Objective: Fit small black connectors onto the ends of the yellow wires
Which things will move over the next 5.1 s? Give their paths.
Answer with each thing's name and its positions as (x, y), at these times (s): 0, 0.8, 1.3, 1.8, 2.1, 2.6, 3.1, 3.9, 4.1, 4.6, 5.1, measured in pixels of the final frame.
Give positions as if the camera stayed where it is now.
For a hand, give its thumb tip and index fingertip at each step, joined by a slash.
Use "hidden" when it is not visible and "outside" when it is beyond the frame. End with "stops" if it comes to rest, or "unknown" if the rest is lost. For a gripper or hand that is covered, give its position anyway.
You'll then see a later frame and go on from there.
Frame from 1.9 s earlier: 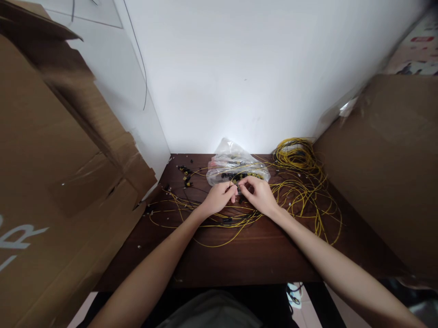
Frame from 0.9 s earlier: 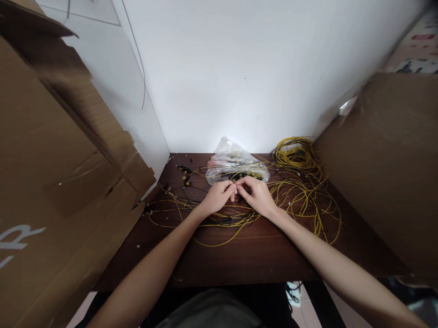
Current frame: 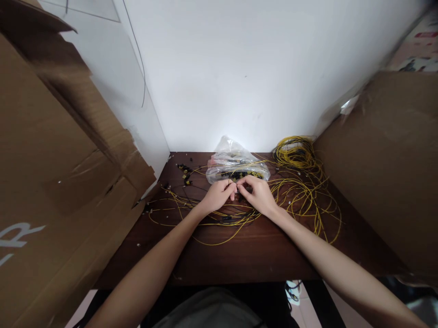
right hand: (240, 186)/(237, 188) (241, 185)/(239, 187) (240, 186)/(238, 187) (242, 184)/(244, 188) (244, 181)/(244, 169) (245, 185)/(238, 166) (244, 181)/(246, 165) (249, 173)/(249, 168) (249, 174)/(246, 168) (244, 182)/(248, 159) (241, 189)/(236, 189)

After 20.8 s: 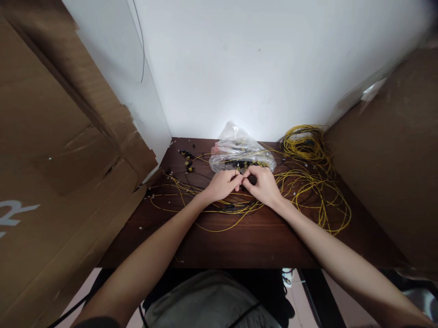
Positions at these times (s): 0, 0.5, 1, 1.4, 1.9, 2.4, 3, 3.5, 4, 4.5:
left hand: (241, 177)/(238, 188) (241, 178)/(239, 189) (240, 177)/(238, 188) (241, 177)/(238, 188) (241, 171)/(240, 173) (242, 173)/(242, 175) (242, 173)/(243, 173) (242, 172)/(243, 171) (240, 170)/(241, 168) (239, 167)/(239, 166)

